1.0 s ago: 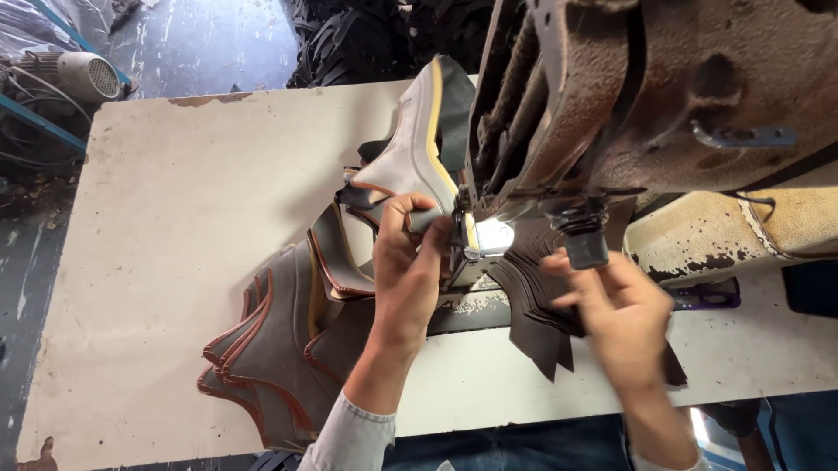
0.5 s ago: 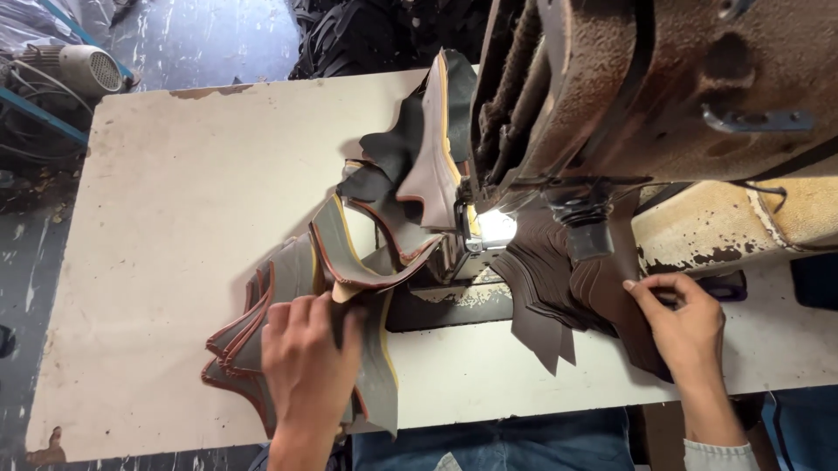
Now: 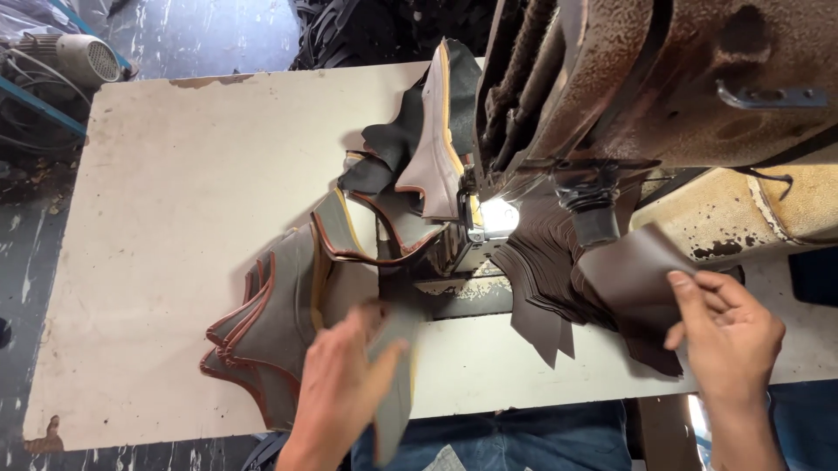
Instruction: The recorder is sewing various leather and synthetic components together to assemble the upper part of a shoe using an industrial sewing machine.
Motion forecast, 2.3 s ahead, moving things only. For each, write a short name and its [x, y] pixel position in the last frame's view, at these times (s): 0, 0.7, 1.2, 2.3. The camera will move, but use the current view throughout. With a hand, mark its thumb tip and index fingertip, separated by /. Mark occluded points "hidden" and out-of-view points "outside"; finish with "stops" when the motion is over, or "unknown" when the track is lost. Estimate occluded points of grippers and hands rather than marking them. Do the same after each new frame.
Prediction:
grey shoe upper with yellow edge: [393, 370] [477, 305] [467, 309] [463, 225]
left hand: [401, 351]/[387, 321] [454, 320]/[458, 284] [476, 284]/[479, 220] [472, 261]/[464, 203]
right hand: [671, 283]/[678, 282] [503, 355]/[489, 350] [489, 376]/[469, 360] [510, 276]/[502, 275]

